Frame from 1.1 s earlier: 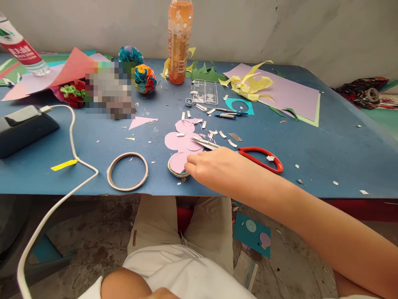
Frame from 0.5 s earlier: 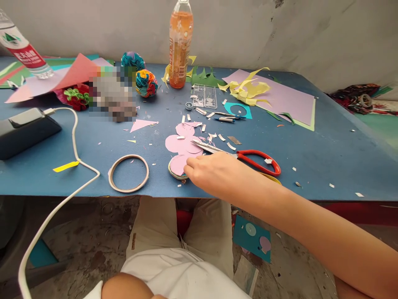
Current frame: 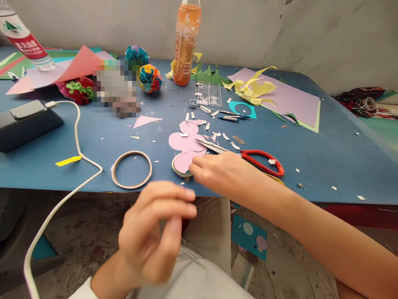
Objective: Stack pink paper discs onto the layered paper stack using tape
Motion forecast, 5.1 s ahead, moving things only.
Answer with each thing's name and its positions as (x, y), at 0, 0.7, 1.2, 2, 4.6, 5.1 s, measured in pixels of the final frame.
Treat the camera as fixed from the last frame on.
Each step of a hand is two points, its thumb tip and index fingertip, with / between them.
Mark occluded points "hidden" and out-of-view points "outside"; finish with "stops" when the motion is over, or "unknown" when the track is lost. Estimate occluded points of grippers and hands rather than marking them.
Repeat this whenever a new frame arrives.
layered multicolored paper disc stack with pink top: (183, 166) (186, 167) (186, 168) (189, 168) (184, 244) (198, 241)
left hand: (179, 217)/(193, 213) (184, 169)/(189, 167) (183, 170)/(190, 170) (193, 176)/(194, 166) (185, 245)/(202, 206) (201, 221)/(212, 210)
right hand: (203, 168)/(204, 177) (193, 167)/(194, 169) (195, 168)/(197, 168) (210, 161)/(207, 160) unknown

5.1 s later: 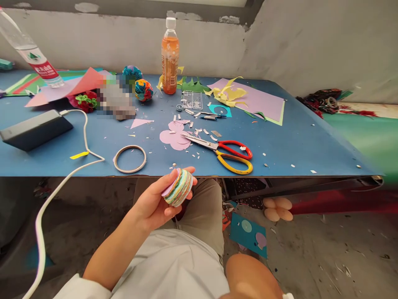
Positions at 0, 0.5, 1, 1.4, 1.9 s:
layered multicolored paper disc stack with pink top: (178, 188) (177, 187) (193, 181) (194, 185) (167, 98)
left hand: (177, 171)/(187, 169) (179, 165)/(192, 182) (192, 195)/(192, 172) (183, 190)/(195, 179) (163, 102)/(168, 97)

